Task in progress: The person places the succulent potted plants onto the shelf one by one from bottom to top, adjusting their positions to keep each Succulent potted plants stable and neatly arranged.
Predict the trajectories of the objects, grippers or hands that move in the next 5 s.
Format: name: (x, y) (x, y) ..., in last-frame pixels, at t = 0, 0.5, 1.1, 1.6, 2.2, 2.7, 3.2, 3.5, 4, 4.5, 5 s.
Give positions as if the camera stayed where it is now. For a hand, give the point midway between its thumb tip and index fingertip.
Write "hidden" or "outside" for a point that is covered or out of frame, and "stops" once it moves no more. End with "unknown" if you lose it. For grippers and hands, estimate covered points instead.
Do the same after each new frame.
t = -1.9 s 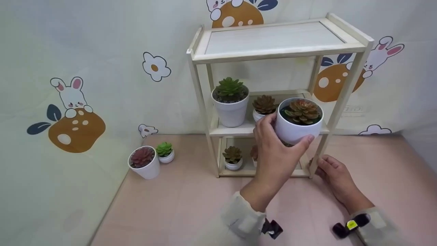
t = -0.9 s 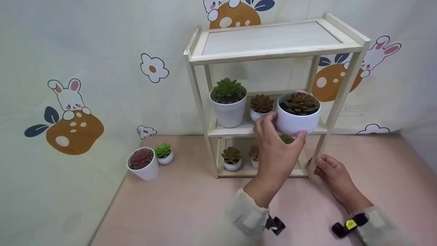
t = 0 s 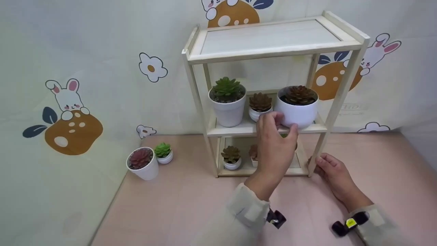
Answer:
left hand: (287, 123) (288, 123) (288, 123) (285, 127) (252, 135) (215, 142) (174, 138) (149, 141) (136, 151) (134, 157) (136, 160)

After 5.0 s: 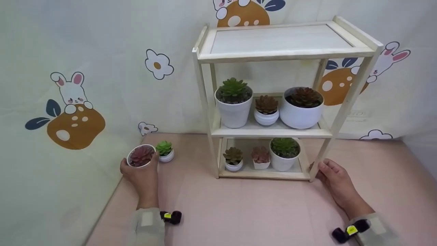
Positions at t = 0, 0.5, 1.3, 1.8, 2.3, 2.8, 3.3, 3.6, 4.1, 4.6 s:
red succulent in tall white pot: (141, 157) (142, 158) (141, 158) (139, 155) (136, 152) (143, 147) (150, 141) (156, 139) (171, 138) (179, 137)
left hand: (138, 157) (141, 158) (145, 158) (140, 155) (136, 154) (143, 147) (151, 143) (156, 141) (171, 139) (179, 138)

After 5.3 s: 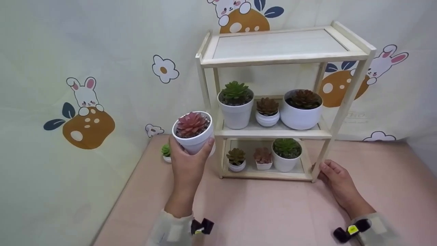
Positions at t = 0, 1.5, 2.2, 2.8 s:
red succulent in tall white pot: (193, 132) (199, 80) (227, 28) (237, 12)
left hand: (194, 134) (201, 81) (227, 33) (237, 17)

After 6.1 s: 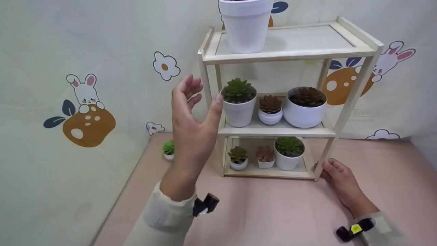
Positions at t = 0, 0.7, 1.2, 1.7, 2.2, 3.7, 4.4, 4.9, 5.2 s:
bright green succulent in small white pot: (169, 150) (169, 150) (169, 150) (169, 150) (169, 149) (170, 149) (170, 150) (174, 147) (176, 143)
left hand: (204, 88) (196, 127) (181, 130) (167, 137) (166, 147) (170, 152) (170, 152) (174, 149) (177, 145)

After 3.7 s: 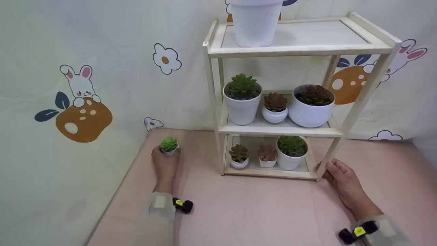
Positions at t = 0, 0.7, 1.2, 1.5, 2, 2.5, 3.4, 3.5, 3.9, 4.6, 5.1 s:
bright green succulent in small white pot: (169, 146) (169, 147) (174, 144) (177, 140) (185, 133) (192, 130) (200, 128) (201, 128) (209, 130) (239, 131) (258, 109)
left hand: (168, 149) (169, 149) (173, 146) (176, 142) (185, 137) (192, 132) (199, 131) (199, 131) (207, 133) (236, 133) (255, 112)

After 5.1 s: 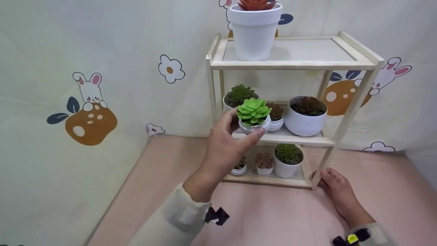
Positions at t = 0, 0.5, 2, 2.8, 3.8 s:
bright green succulent in small white pot: (254, 115) (274, 96) (328, 31) (328, 31) (324, 32)
left hand: (252, 120) (273, 101) (324, 39) (323, 38) (320, 40)

